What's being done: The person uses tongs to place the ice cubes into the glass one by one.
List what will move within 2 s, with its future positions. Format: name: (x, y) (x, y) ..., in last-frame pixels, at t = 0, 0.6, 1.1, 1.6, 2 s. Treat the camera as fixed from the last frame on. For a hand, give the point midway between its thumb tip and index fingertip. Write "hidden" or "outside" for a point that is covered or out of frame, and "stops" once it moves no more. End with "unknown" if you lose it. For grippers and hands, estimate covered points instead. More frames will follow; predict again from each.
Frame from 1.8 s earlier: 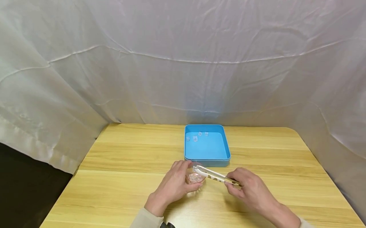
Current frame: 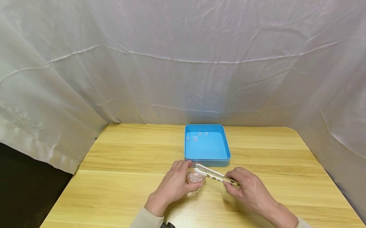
white and gold tongs: (217, 175) (217, 167) (216, 156) (213, 144) (210, 142)
right hand: (226, 182) (226, 174) (224, 163) (222, 152) (219, 149)

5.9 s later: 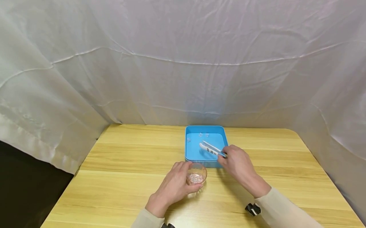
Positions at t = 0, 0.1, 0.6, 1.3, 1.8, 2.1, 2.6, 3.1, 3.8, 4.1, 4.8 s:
white and gold tongs: (214, 150) (215, 151) (219, 159) (216, 174) (216, 176) (216, 176) (216, 176) (216, 176) (216, 176) (216, 176) (218, 160)
clear ice cube: (202, 144) (202, 144) (202, 151) (196, 165) (196, 168) (196, 168) hidden hidden hidden hidden hidden
right hand: (223, 157) (224, 158) (228, 165) (226, 181) (226, 182) (225, 182) (226, 183) (225, 182) (226, 184) (226, 183) (227, 165)

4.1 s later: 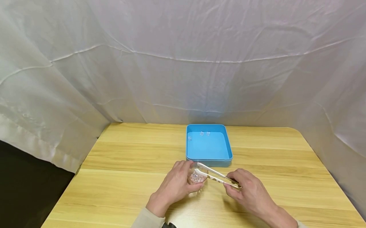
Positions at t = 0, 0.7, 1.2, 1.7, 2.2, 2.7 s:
white and gold tongs: (217, 175) (220, 159) (214, 151) (211, 148) stops
right hand: (228, 183) (229, 164) (223, 156) (220, 153) stops

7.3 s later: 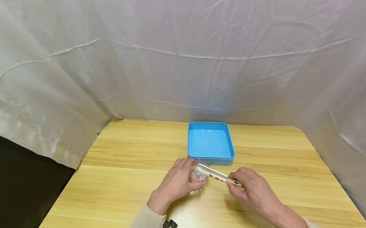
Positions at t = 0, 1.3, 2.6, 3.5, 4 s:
white and gold tongs: (220, 176) (219, 177) (221, 171) (222, 143) (223, 141)
right hand: (229, 181) (227, 183) (231, 177) (232, 149) (232, 148)

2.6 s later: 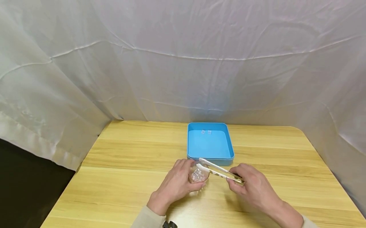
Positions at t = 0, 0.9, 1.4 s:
white and gold tongs: (221, 172) (222, 144) (222, 142)
right hand: (231, 177) (232, 149) (232, 149)

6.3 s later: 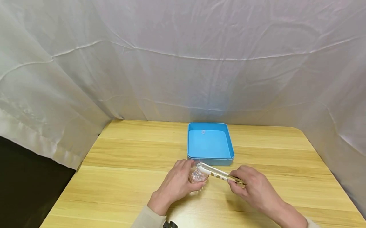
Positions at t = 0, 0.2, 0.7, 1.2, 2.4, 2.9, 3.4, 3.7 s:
white and gold tongs: (221, 175) (221, 175) (222, 176) (222, 176) (220, 177) (223, 169) (225, 151) (223, 143)
right hand: (230, 180) (231, 181) (231, 181) (230, 181) (229, 182) (232, 176) (234, 156) (232, 149)

